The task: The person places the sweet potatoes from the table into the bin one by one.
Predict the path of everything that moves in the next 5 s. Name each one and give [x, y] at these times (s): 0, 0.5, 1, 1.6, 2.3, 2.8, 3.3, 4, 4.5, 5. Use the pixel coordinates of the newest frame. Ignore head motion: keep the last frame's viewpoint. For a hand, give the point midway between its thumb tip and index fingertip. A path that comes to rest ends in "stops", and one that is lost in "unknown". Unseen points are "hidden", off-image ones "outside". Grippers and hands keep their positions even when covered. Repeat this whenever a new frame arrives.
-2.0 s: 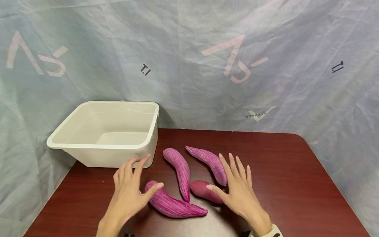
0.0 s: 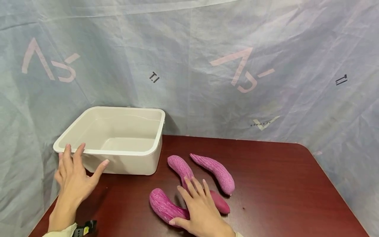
thick magenta striped eggplant-shaped vegetable: [172, 213] [172, 213] [173, 213] [173, 213] [167, 206] [164, 196] [160, 183] [154, 171] [149, 162] [146, 155]
left hand: [93, 153] [84, 149] [80, 150] stops
right hand: [174, 203] [169, 208] [166, 212] [169, 215] [164, 204] [161, 192] [158, 181] [152, 170] [148, 162] [145, 155]

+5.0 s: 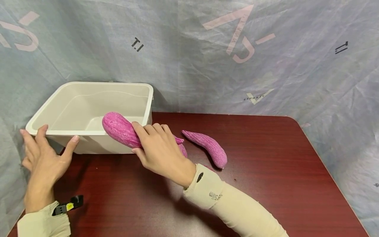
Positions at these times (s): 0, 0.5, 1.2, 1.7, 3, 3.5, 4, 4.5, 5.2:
thick magenta striped eggplant-shaped vegetable: [135, 136] [130, 132] [112, 121] [102, 116] [99, 115] [102, 117] hidden hidden hidden
right hand: [134, 136] [128, 131] [112, 121] [102, 115] [95, 114] [96, 117] [96, 119] [99, 116] [111, 118]

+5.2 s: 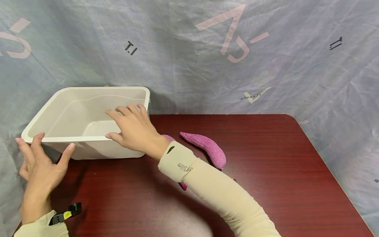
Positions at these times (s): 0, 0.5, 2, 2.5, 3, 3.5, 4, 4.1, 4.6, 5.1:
right hand: [106, 124] [117, 125] [156, 133] [161, 139] [166, 144] [170, 150] [171, 149] [171, 148] [170, 141] [170, 135]

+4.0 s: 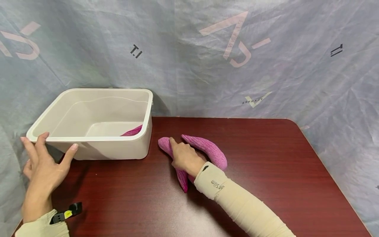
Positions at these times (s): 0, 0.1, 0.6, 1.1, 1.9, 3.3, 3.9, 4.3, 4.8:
curved purple striped eggplant-shaped vegetable: [178, 159] [178, 158] [178, 152] [177, 145] [176, 130] [142, 117] [126, 107] [117, 101] [108, 100]
right hand: [172, 151] [173, 150] [172, 143] [172, 136] [171, 121] [136, 109] [118, 99] [108, 93] [100, 97]

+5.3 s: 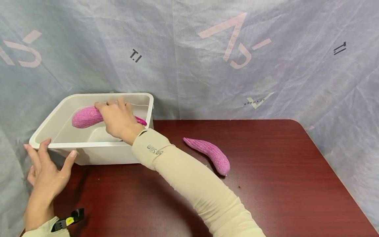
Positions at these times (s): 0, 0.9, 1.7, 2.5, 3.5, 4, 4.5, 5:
curved purple striped eggplant-shaped vegetable: [108, 113] [128, 132] stops
right hand: [100, 115] [100, 119] [127, 116] [150, 116] [188, 130] [198, 137] [205, 144] [207, 147]

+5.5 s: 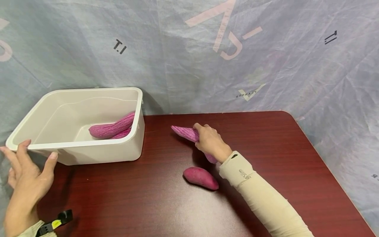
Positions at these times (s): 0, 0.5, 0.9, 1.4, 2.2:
pointed light purple striped eggplant-shaped vegetable: [201, 138] [191, 132] [185, 125] [175, 115] [154, 111]
right hand: [195, 136] [186, 129] [180, 123] [172, 113] [151, 108]

